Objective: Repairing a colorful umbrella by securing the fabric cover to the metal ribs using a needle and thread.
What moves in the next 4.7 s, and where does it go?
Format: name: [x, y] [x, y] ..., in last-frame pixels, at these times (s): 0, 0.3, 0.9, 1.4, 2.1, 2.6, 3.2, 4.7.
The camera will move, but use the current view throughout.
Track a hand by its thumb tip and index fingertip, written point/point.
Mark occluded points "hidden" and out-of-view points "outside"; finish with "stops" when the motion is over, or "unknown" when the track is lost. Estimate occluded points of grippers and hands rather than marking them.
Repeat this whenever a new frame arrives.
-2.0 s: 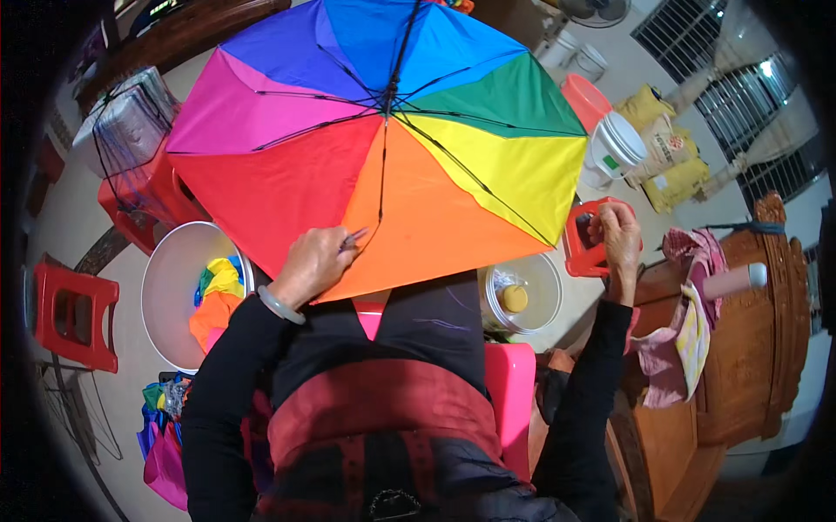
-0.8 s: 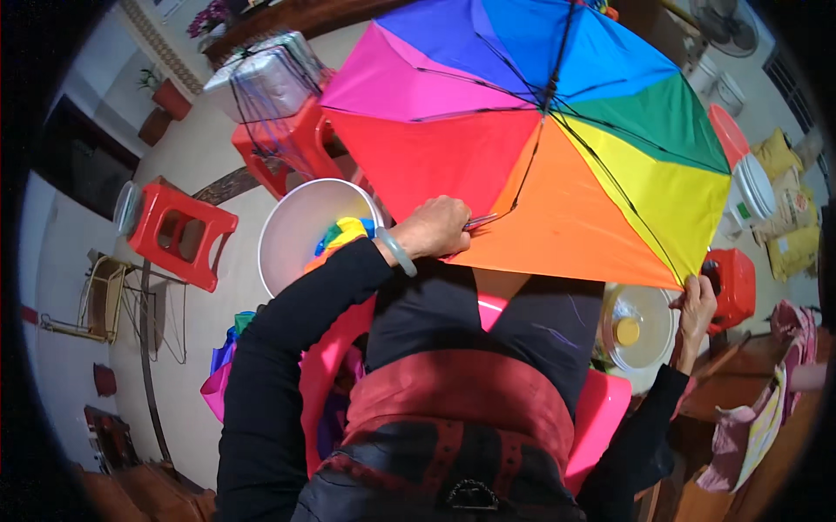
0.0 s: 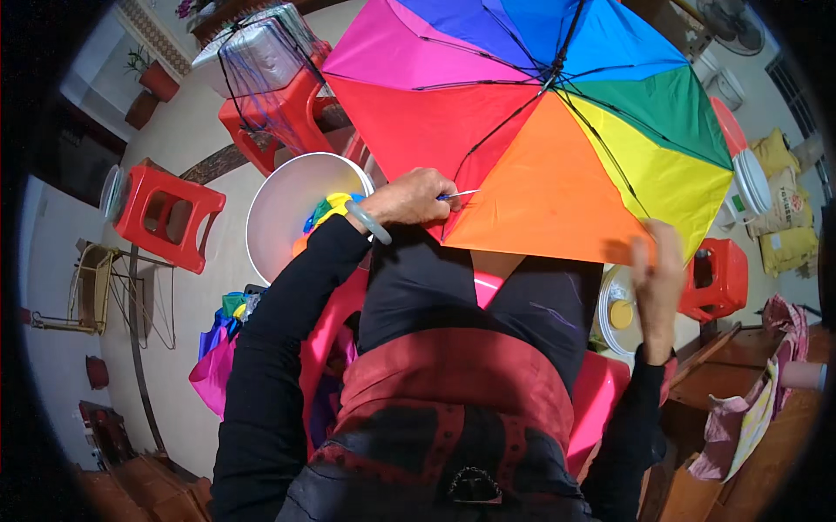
rainbow umbrella: [549, 86] [556, 85] [559, 79] [572, 87] [545, 70] [546, 80] [548, 85] [558, 92]
small blue thread snips: [456, 196] [442, 211] [441, 202] [442, 198] [384, 122] [458, 197] [504, 242] [478, 225]
left hand: [443, 208]/[451, 205] [441, 223]/[449, 214] [448, 228]/[454, 213] [459, 211]/[457, 196] [392, 126]/[393, 102] [445, 208]/[449, 196] [489, 243]/[508, 239] [480, 246]/[476, 236]
right hand: [640, 242]/[647, 227] [551, 260]/[546, 245] [559, 267]/[561, 261] [573, 273]/[579, 270] [696, 257]/[703, 237] [611, 264]/[609, 249] [578, 269]/[575, 262] [609, 291]/[608, 284]

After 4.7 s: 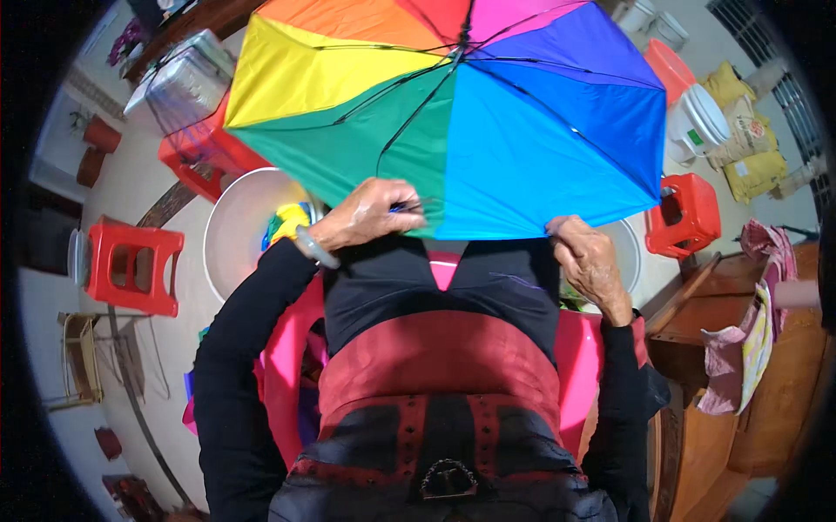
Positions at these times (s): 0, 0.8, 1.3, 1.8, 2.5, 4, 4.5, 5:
small blue thread snips: [408, 207] [471, 201] [466, 198] [430, 187] [410, 162] [398, 185] [401, 180] [400, 156]
left hand: [414, 228]/[409, 219] [471, 209]/[494, 193] [482, 219]/[477, 209] [451, 207]/[444, 198] [431, 179]/[428, 173] [404, 202]/[411, 194] [400, 191]/[408, 192] [411, 165]/[425, 154]
right hand: [560, 242]/[557, 236] [539, 239]/[537, 231] [550, 244]/[549, 239] [564, 235]/[566, 224] [549, 233]/[551, 232] unknown

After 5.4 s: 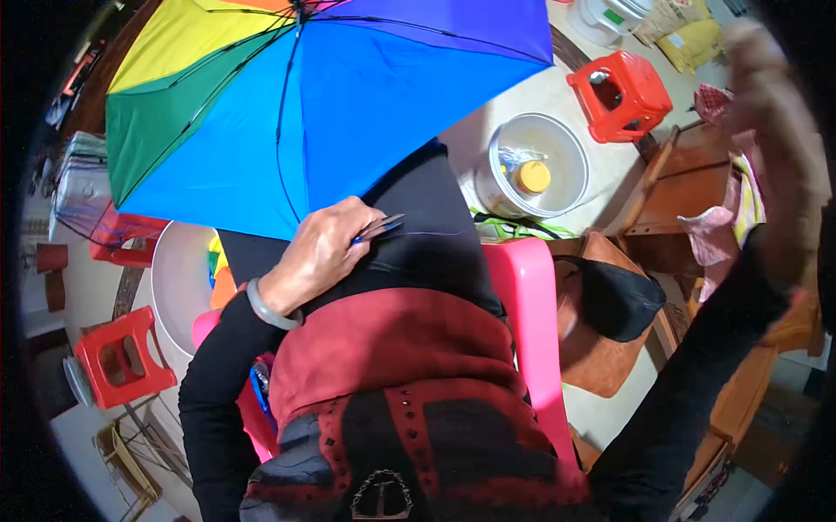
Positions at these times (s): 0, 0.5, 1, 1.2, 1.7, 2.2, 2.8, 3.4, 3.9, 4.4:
rainbow umbrella: [300, 23] [300, 23] [300, 23] [300, 23] [300, 23] [300, 23] [288, 16] [295, 13] [279, 20] [305, 21]
small blue thread snips: [380, 227] [372, 225] [380, 246] [368, 258] [358, 259] [257, 250] [295, 156] [316, 118] [335, 136] [311, 167]
sewing needle with thread: hidden [397, 195] [363, 198] [362, 202] [366, 244] hidden hidden [518, 68] [530, 33] [333, 127]
left hand: [367, 242]/[378, 225] [386, 239]/[387, 224] [379, 257]/[375, 246] [367, 268]/[362, 260] [354, 270]/[351, 254] [280, 241]/[291, 217] [278, 152]/[265, 155] [316, 129]/[308, 131] [331, 151]/[325, 153] [324, 168]/[322, 180]
right hand: [714, 111]/[707, 95] [415, 186]/[417, 185] [370, 193]/[373, 192] [372, 205]/[371, 204] [373, 244]/[383, 253] [619, 35]/[611, 30] [571, 34]/[574, 42] [526, 71]/[528, 74] [549, 33]/[549, 36] [338, 123]/[342, 126]

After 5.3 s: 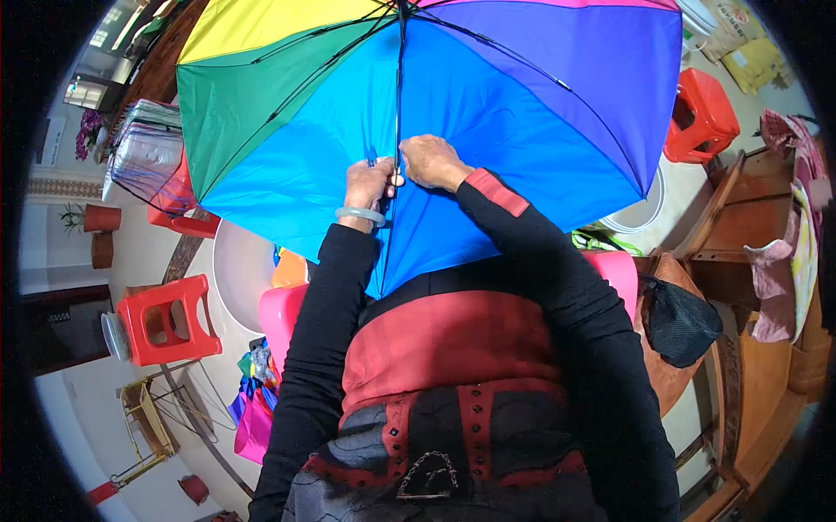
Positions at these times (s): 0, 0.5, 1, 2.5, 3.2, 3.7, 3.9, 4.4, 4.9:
small blue thread snips: [374, 164] [377, 158] [379, 186] hidden [389, 184] [389, 190] [389, 190] [371, 162] [380, 187]
sewing needle with thread: [398, 150] [401, 151] [406, 153] [424, 135] [403, 147] [407, 148] [406, 155] [407, 150] [403, 156]
right hand: [412, 164]/[412, 160] [408, 156]/[411, 157] [412, 159]/[414, 165] [434, 139]/[436, 142] [414, 157]/[416, 156] [419, 164]/[423, 152] [424, 173]/[428, 155] [422, 168]/[421, 159] [411, 160]/[417, 172]

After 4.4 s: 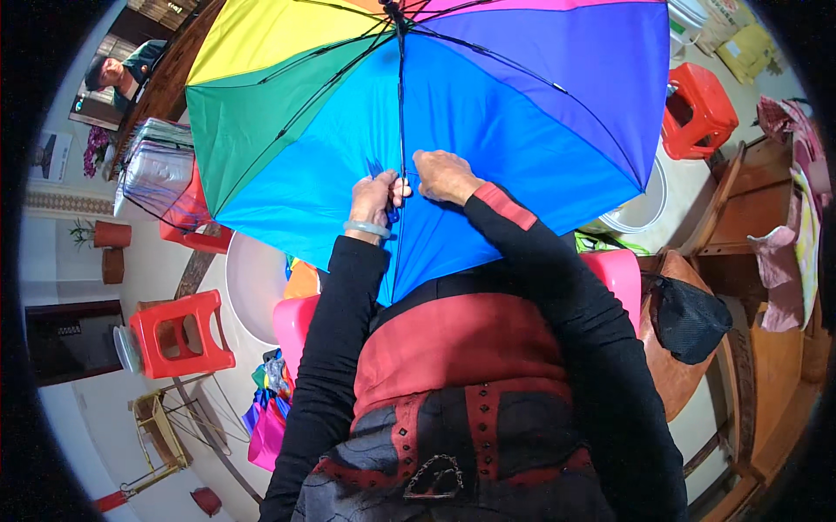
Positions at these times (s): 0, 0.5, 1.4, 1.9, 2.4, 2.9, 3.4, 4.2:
small blue thread snips: [378, 175] [387, 199] [398, 166] [398, 159] [369, 157] [374, 169] [390, 159] hidden
sewing needle with thread: [411, 162] [408, 167] [508, 59] [512, 40] [424, 148] [411, 148] [490, 64] [463, 55]
left hand: [392, 170]/[400, 180] [396, 167]/[403, 179] [422, 166]/[416, 176] [402, 168]/[402, 164] [394, 154]/[399, 161] [387, 158]/[386, 166] [401, 164]/[390, 168] [409, 157]/[408, 158]
right hand: [427, 179]/[426, 170] [416, 172]/[422, 183] [512, 61]/[516, 65] [519, 22]/[522, 34] [437, 146]/[431, 142] [418, 139]/[418, 141] [500, 67]/[507, 68] [468, 56]/[466, 61]

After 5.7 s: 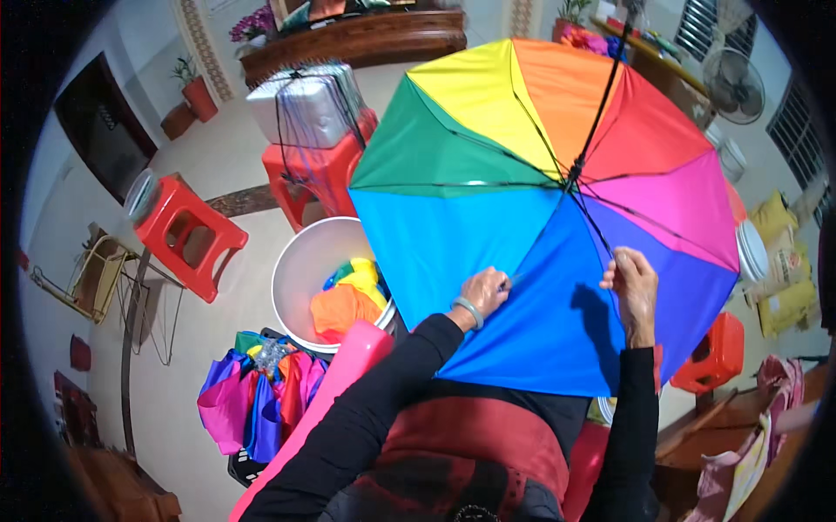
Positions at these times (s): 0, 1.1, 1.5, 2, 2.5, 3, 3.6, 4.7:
small blue thread snips: [504, 284] [496, 289] [501, 289] [512, 289] [541, 290] [571, 290] [536, 259] hidden
sewing needle with thread: [615, 254] [667, 252] [649, 263] hidden hidden hidden hidden hidden
left hand: [505, 291]/[503, 288] [484, 293]/[484, 286] [489, 284]/[485, 287] [500, 305]/[493, 295] [479, 236]/[477, 232] [567, 302]/[557, 282] [526, 260]/[521, 261] [510, 295]/[502, 288]
right hand: [623, 253]/[616, 251] [675, 252]/[669, 248] [662, 260]/[654, 255] [742, 301]/[739, 299] [701, 306]/[698, 307] [706, 317]/[706, 318] [683, 326]/[681, 334] [719, 319]/[718, 313]

